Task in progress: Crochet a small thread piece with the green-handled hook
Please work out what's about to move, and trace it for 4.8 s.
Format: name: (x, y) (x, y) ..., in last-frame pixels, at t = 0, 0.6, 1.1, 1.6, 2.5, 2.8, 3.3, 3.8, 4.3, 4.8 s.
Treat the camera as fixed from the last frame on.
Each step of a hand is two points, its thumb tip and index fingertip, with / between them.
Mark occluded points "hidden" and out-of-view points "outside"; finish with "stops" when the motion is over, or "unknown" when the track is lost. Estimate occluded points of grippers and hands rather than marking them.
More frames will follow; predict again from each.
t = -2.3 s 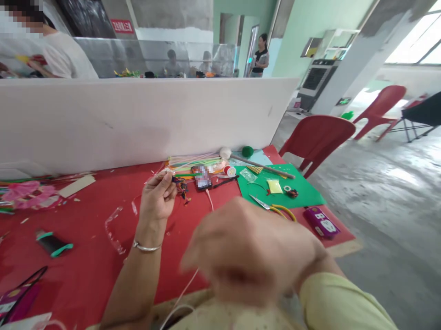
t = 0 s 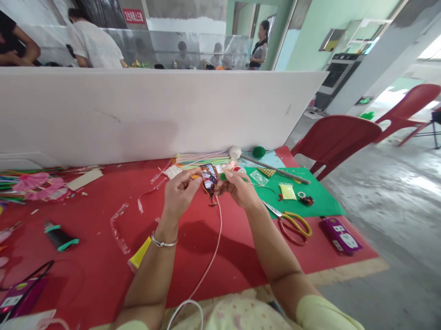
green-handled hook: (223, 177) (226, 182) (216, 186) (223, 185) (216, 178) (218, 183) (220, 186) (222, 186) (224, 186) (229, 188)
small dark thread piece: (212, 190) (212, 187) (207, 188) (208, 189) (204, 193) (212, 196) stops
left hand: (202, 179)/(201, 169) (205, 179)/(194, 161) (197, 174)/(190, 163) (199, 174)/(187, 158) (199, 185)/(195, 168) (198, 189)/(198, 179) (197, 190)/(198, 185) (196, 189)/(197, 186) (197, 189)/(196, 186) (197, 188)/(197, 182)
right hand: (225, 172)/(219, 186) (216, 177)/(211, 186) (211, 186)/(209, 192) (212, 177)/(209, 188) (221, 179)/(210, 184) (220, 182)/(213, 189) (217, 183)/(213, 191) (217, 183)/(213, 190) (216, 183)/(214, 191) (216, 188)/(214, 196)

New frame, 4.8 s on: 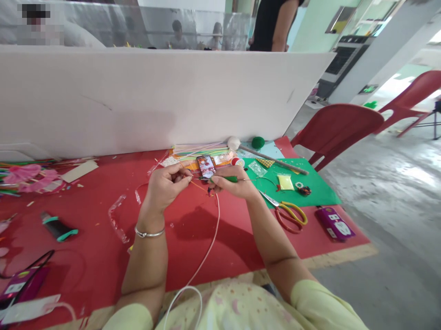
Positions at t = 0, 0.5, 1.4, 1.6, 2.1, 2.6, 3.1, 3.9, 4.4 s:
green-handled hook: (226, 179) (225, 177) (219, 183) (221, 180) (223, 179) (213, 185) (213, 185) (225, 185) (217, 174)
small dark thread piece: (211, 188) (210, 188) (202, 182) (203, 182) (203, 184) (201, 178) (201, 178) (207, 185) (204, 186)
left hand: (193, 179)/(193, 172) (193, 178)/(193, 169) (189, 175)/(191, 165) (189, 177)/(191, 168) (189, 179)/(193, 169) (194, 174)/(192, 158) (195, 174)/(199, 159) (189, 177)/(192, 163) (198, 171)/(197, 160)
right hand: (213, 178)/(211, 186) (212, 176)/(211, 185) (208, 184)/(203, 176) (212, 184)/(206, 183) (212, 181)/(209, 186) (205, 183)/(201, 178) (204, 184)/(202, 176) (214, 184)/(209, 186) (216, 168)/(210, 176)

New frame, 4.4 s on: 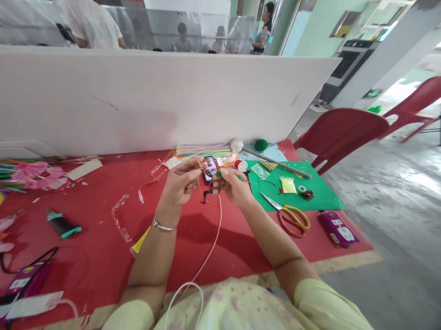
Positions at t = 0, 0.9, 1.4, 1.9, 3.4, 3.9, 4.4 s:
green-handled hook: (222, 176) (225, 180) (224, 181) (226, 180) (228, 182) (223, 183) (224, 184)
right hand: (221, 170)/(214, 178) (217, 177)/(211, 178) (219, 178)/(210, 179) (219, 189)/(210, 175) (218, 191)/(210, 176) (212, 192)/(210, 173) (214, 192)/(210, 174)

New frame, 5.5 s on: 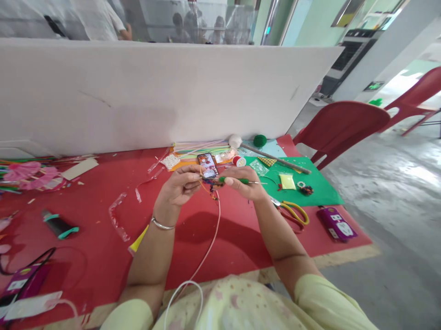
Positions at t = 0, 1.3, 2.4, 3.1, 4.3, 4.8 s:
green-handled hook: (234, 181) (225, 178) (236, 183) (225, 176) (231, 175) (228, 173)
small dark thread piece: (212, 186) (209, 182) (217, 191) (209, 179) (215, 178) (213, 177)
left hand: (200, 179)/(203, 171) (199, 170)/(198, 165) (200, 186)/(203, 182) (203, 170)/(202, 167) (211, 173)/(209, 164) (207, 168)/(206, 164)
right hand: (224, 181)/(216, 182) (216, 187)/(209, 172) (227, 187)/(218, 187) (215, 178)/(219, 178) (225, 168)/(219, 183) (224, 166)/(218, 181)

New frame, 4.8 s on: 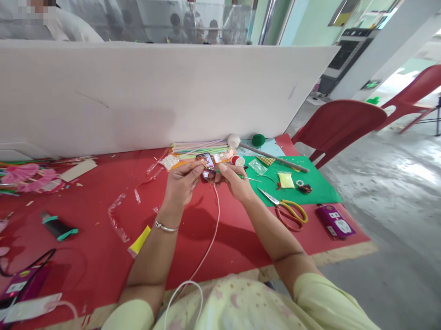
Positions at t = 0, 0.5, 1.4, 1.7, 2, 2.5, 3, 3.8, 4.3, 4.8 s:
green-handled hook: (226, 172) (226, 172) (222, 178) (210, 179) (203, 177) (200, 181) (219, 181) (226, 178) stops
small dark thread piece: (211, 177) (211, 179) (206, 175) (211, 181) (221, 170) (219, 165) (199, 186) (210, 186) (211, 179) (210, 178)
right hand: (222, 166)/(216, 181) (220, 166)/(214, 175) (208, 179)/(209, 178) (214, 171)/(212, 168) (231, 159)/(228, 157) (237, 157)/(233, 160) (212, 187)/(214, 176) (212, 175)/(214, 188) (218, 167)/(212, 181) (216, 169)/(210, 182)

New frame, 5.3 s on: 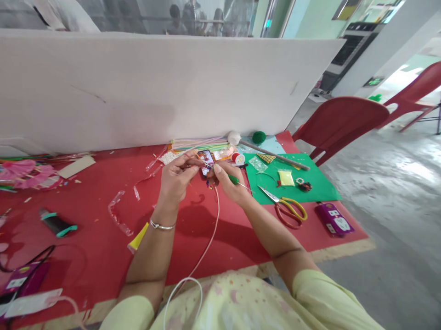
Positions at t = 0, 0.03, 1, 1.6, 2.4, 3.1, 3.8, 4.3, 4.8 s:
green-handled hook: (227, 175) (227, 175) (227, 176) (226, 177) (192, 154) (200, 155) stops
small dark thread piece: (210, 176) (210, 176) (210, 176) (209, 176) (183, 166) stops
left hand: (200, 167)/(198, 155) (200, 167)/(198, 155) (202, 167)/(197, 151) (199, 161)/(196, 151) (171, 151)/(163, 146) (178, 151)/(171, 148) stops
right hand: (216, 167)/(210, 179) (216, 167)/(210, 179) (216, 167)/(209, 179) (214, 169)/(208, 180) (216, 167)/(211, 164) (208, 169)/(206, 162) (216, 169)/(211, 165) stops

